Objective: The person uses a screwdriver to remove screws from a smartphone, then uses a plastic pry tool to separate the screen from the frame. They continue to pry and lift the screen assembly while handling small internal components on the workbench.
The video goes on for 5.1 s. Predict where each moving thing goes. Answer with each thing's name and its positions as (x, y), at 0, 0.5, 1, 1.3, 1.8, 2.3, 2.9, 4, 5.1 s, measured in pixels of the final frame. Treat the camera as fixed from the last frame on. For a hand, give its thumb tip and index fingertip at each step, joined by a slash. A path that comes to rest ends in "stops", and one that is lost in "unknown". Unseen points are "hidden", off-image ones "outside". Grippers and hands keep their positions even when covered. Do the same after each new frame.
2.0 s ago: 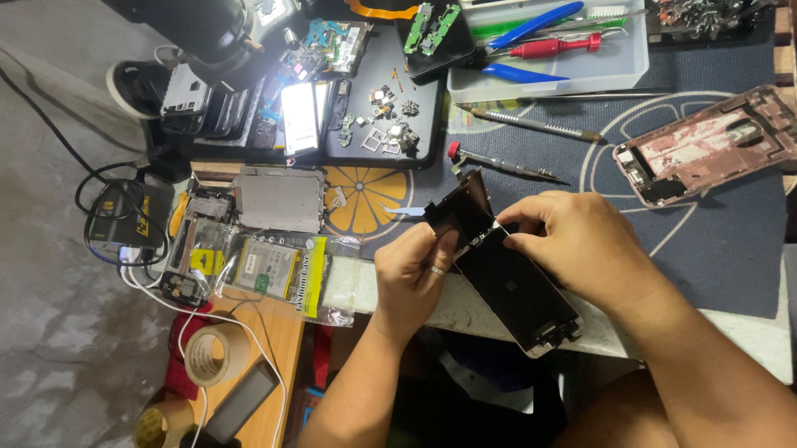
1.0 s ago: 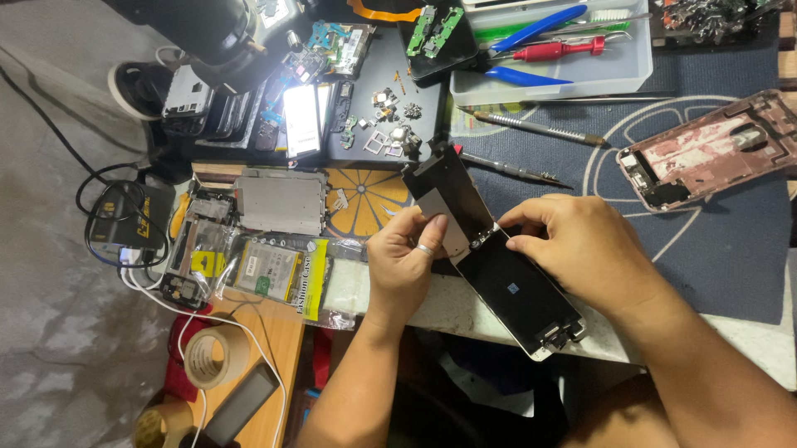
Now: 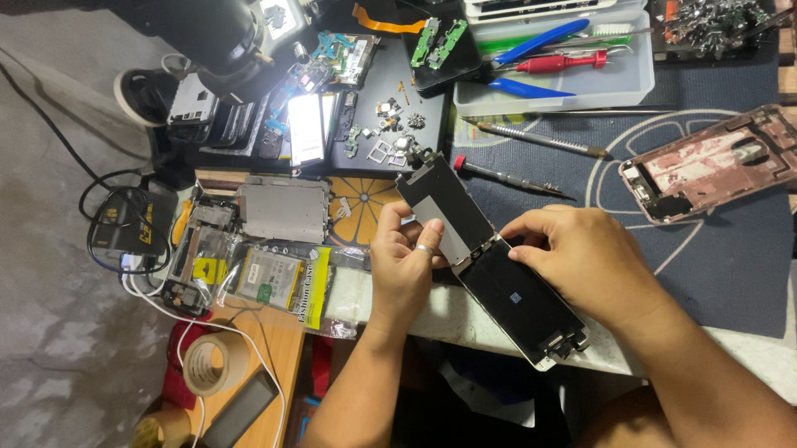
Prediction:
white-framed phone screen assembly: (522, 305) (520, 304) (533, 300) (535, 302) (534, 303) (536, 303) (537, 302) (498, 262) (503, 268)
thin metal screen backplate: (445, 210) (482, 224) (509, 298) (501, 297) (502, 297) (503, 301) (495, 300) (484, 259) (488, 260)
left hand: (436, 222)/(428, 209) (455, 253)/(452, 239) (486, 324)/(481, 306) (483, 321)/(475, 310) (489, 319)/(479, 308) (488, 322)/(476, 309) (478, 324)/(451, 328) (486, 267)/(480, 241) (488, 288)/(482, 262)
right hand: (507, 254)/(506, 234) (508, 254)/(509, 231) (512, 257)/(509, 236) (518, 262)/(511, 244) (508, 262)/(501, 239) (505, 260)/(499, 240) (525, 259)/(514, 229) (517, 234)/(522, 203) (540, 250)/(530, 228)

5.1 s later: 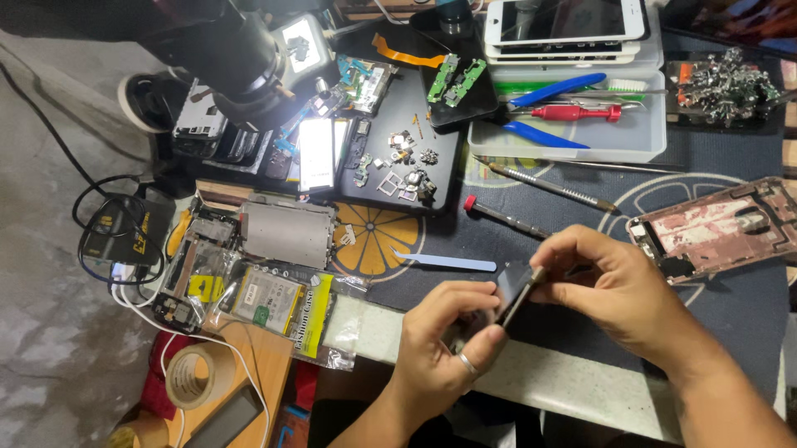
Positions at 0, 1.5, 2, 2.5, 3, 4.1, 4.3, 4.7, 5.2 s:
thin metal screen backplate: (498, 302) (498, 312) (502, 305) (498, 313) (501, 312) (496, 311) (494, 309) (478, 304) (455, 292)
left hand: (497, 331)/(492, 303) (477, 316)/(491, 308) (493, 338)/(486, 316) (502, 347)/(487, 317) (513, 359)/(501, 332) (509, 359)/(491, 345) (504, 358)/(486, 342) (476, 344)/(465, 323) (424, 303)/(434, 290)
right hand: (546, 291)/(538, 268) (548, 299)/(543, 285) (545, 309)/(543, 274) (552, 308)/(550, 278) (553, 311)/(546, 259) (548, 311)/(538, 264) (548, 309)/(538, 261) (561, 287)/(553, 242) (561, 281)/(546, 243)

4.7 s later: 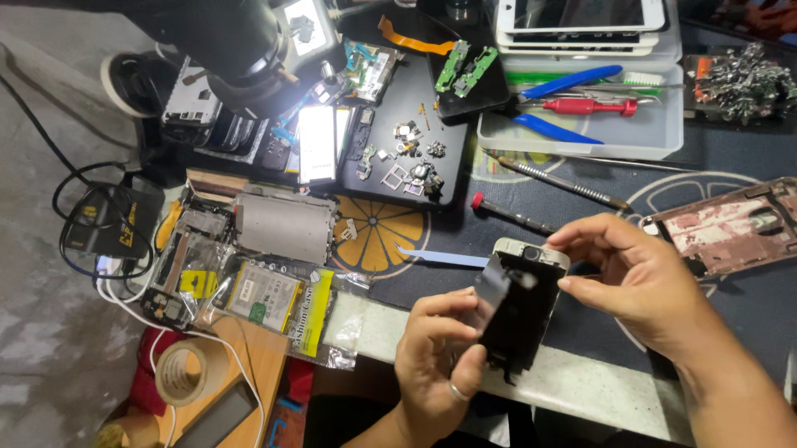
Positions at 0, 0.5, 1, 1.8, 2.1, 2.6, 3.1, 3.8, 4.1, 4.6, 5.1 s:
white-framed phone screen assembly: (522, 309) (520, 312) (519, 317) (504, 324) (504, 324) (504, 324) (504, 324) (504, 324) (504, 324) (504, 324) (497, 314)
thin metal screen backplate: (483, 306) (456, 297) (465, 303) (492, 333) (492, 333) (500, 329) (497, 279) (262, 228) (273, 231) (264, 240) (264, 240)
left hand: (481, 348)/(470, 326) (426, 304)/(436, 291) (429, 303)/(442, 292) (454, 317)/(466, 308) (455, 316)/(465, 307) (462, 309)/(468, 303) (418, 333)/(444, 296) (234, 225)/(226, 208) (251, 226)/(239, 221) (277, 263)/(250, 241) (467, 343)/(469, 331)
right hand: (566, 288)/(558, 242) (565, 282)/(550, 243) (559, 281)/(537, 248) (550, 266)/(529, 249) (550, 270)/(531, 250) (546, 269)/(540, 250) (553, 244)/(555, 205) (556, 244)/(550, 226) (561, 252)/(550, 233) (544, 261)/(538, 250) (523, 293)/(529, 254)

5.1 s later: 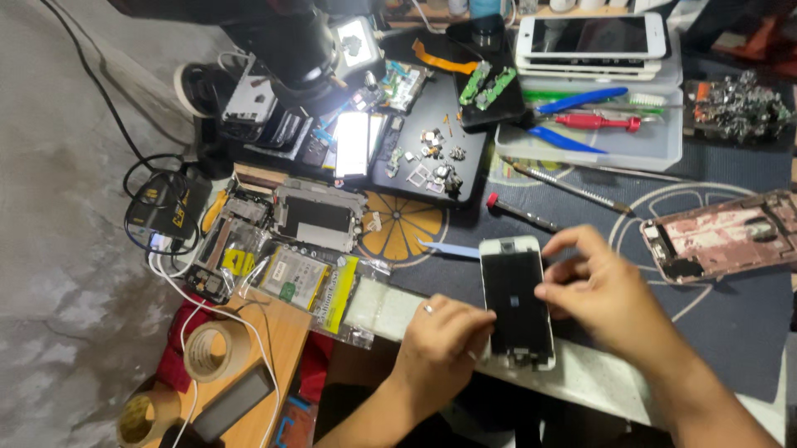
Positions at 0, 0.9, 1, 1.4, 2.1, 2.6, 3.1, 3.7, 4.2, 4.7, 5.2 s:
white-framed phone screen assembly: (517, 302) (539, 260) (539, 258) (540, 305) (535, 309) (527, 320) (526, 314) (521, 315) (529, 316) stops
light blue tweezers: (457, 250) (457, 250) (457, 250) (457, 250) (457, 250) (484, 260) (433, 281) (434, 294) (441, 303) (428, 310) (451, 337)
left hand: (488, 329)/(490, 316) (486, 307)/(491, 283) (486, 306)/(491, 281) (469, 299)/(460, 247) (454, 280)/(468, 264) (466, 275)/(478, 243) (427, 290)/(430, 271) (439, 302)/(439, 287) (445, 314)/(444, 303) (449, 319)/(431, 310) (470, 341)/(456, 341)
right hand: (540, 292)/(546, 257) (574, 256)/(586, 212) (573, 256)/(585, 211) (554, 299)/(568, 246) (523, 318)/(525, 286) (510, 321)/(504, 297) (501, 339)/(506, 299) (515, 354)/(491, 327) (521, 341)/(505, 310) (535, 358)/(495, 333) (527, 365)/(491, 339)

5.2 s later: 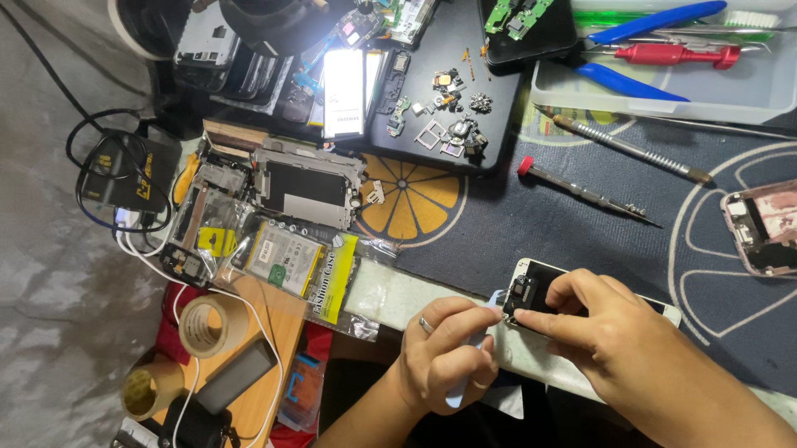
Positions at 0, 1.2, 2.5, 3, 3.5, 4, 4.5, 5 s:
white-framed phone screen assembly: (575, 305) (578, 310) (574, 307) (574, 308) (565, 312) (566, 315) (590, 311) (599, 315)
light blue tweezers: (473, 348) (460, 323) (451, 289) (452, 299) (442, 298) (437, 295) (436, 302) (451, 312)
small black earpiece speaker: hidden hidden (505, 264) (506, 259) (514, 280) (509, 272) (508, 275) (502, 274)
left hand: (495, 338)/(479, 345) (483, 323)/(475, 303) (469, 294)/(464, 276) (470, 300)/(466, 284) (458, 304)/(455, 288) (452, 301)/(444, 287) (454, 309)/(445, 294) (471, 315)/(465, 299)
right hand: (558, 353)/(516, 322) (554, 355)/(517, 327) (564, 339)/(535, 316) (562, 350)/(531, 322) (535, 297)/(542, 257) (535, 277)/(531, 254) (548, 349)/(525, 306) (557, 352)/(526, 317)

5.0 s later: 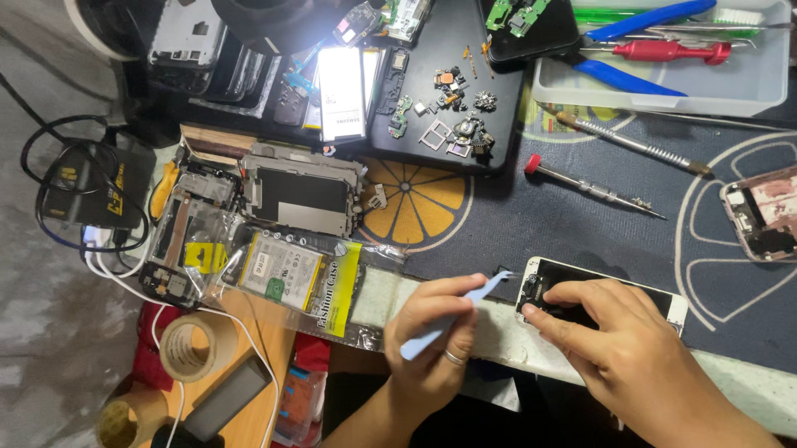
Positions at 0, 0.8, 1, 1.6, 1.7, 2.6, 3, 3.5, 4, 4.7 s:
light blue tweezers: (453, 315) (482, 349) (487, 350) (487, 350) (487, 350) (497, 353) (501, 351) (485, 347) (478, 350) (488, 347)
left hand: (473, 317)/(467, 301) (511, 343)/(499, 327) (515, 344)/(505, 328) (512, 337)/(498, 324) (511, 337)/(500, 324) (513, 338)/(500, 334) (516, 343)/(506, 337) (508, 339)/(501, 327) (507, 337)/(491, 329) (508, 335)/(501, 328)
right hand: (559, 346)/(527, 313) (560, 349)/(528, 312) (560, 349)/(528, 312) (560, 351)/(528, 311) (560, 351)/(528, 312) (558, 349)/(528, 312) (558, 344)/(532, 309) (548, 351)/(526, 311) (538, 374)/(521, 311) (536, 374)/(520, 309)

